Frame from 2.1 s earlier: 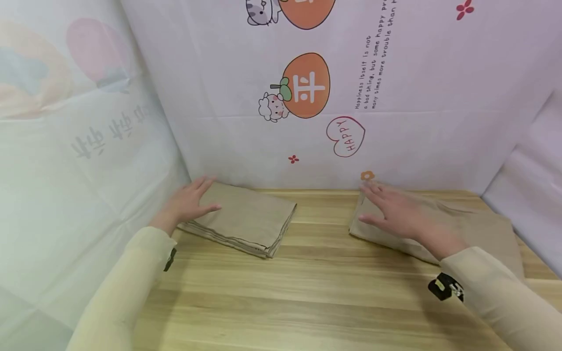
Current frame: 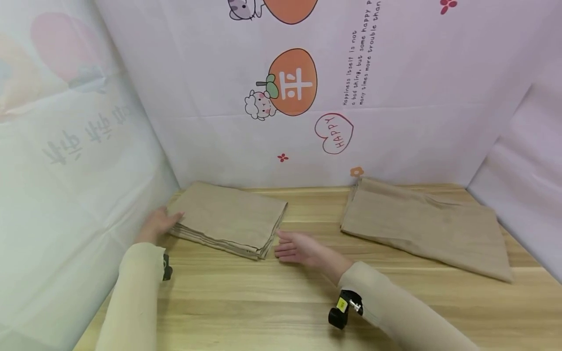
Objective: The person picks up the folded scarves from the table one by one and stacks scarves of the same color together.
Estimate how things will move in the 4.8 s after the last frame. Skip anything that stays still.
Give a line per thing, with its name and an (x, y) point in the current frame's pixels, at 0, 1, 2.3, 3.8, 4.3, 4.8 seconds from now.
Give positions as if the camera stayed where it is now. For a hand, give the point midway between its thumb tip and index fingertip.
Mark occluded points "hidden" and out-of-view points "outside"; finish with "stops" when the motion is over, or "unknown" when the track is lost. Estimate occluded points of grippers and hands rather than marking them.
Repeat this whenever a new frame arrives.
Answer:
thick folded beige scarf: (227, 217) (227, 217) (227, 217) (228, 217) (234, 220) (241, 226)
left hand: (178, 210) (171, 212) (174, 211) (172, 211) (175, 215) (183, 224)
right hand: (283, 237) (271, 233) (266, 230) (287, 216) (294, 215) (305, 218)

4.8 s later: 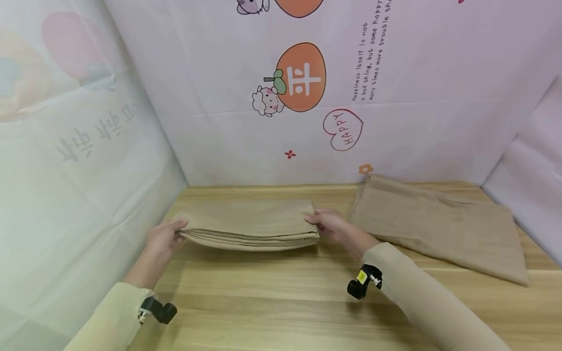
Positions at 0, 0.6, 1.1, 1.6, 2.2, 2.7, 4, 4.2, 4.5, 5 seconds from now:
thick folded beige scarf: (248, 222) (257, 230) (267, 238) (270, 246) stops
left hand: (191, 219) (200, 230) (206, 243) (207, 253) (209, 261) (210, 263) (210, 240) (220, 230) (248, 222) (301, 209)
right hand: (312, 215) (321, 224) (333, 232) (337, 245) (334, 252) (334, 252) (354, 244) (362, 240) (381, 230) (425, 221)

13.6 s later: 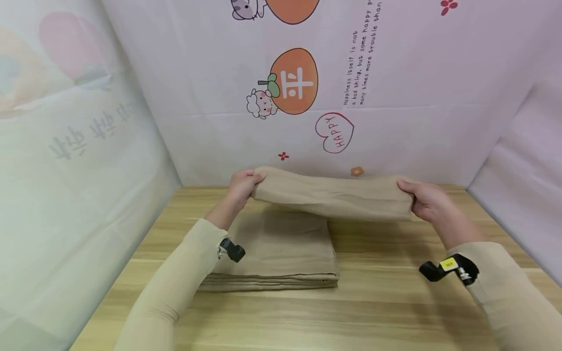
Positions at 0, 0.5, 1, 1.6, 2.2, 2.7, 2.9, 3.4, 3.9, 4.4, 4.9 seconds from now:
long folded beige scarf: (333, 196) (313, 197) (296, 198) (279, 200) (267, 207) (262, 217) (261, 220) (263, 228) (264, 237) (265, 244) (268, 250)
left hand: (271, 174) (253, 176) (236, 180) (218, 184) (207, 191) (203, 201) (203, 204) (205, 215) (207, 224) (208, 234) (209, 249)
right hand: (400, 182) (381, 181) (364, 182) (348, 182) (337, 188) (330, 197) (330, 199) (331, 210) (334, 223) (331, 229) (333, 240)

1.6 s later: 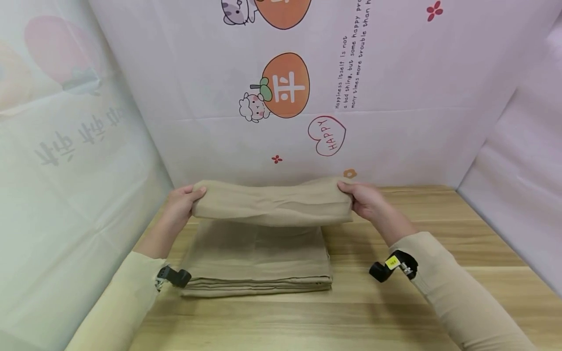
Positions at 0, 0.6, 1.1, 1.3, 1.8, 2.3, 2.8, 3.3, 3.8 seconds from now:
long folded beige scarf: (272, 204) (261, 211) (255, 221) (255, 223) (256, 232) (258, 241) (259, 248) (262, 255) (260, 254)
left hand: (211, 188) (200, 196) (195, 206) (196, 209) (198, 220) (200, 229) (201, 239) (203, 255) (201, 259)
right hand: (341, 184) (330, 190) (323, 200) (323, 202) (325, 212) (328, 225) (325, 232) (327, 243) (325, 247)

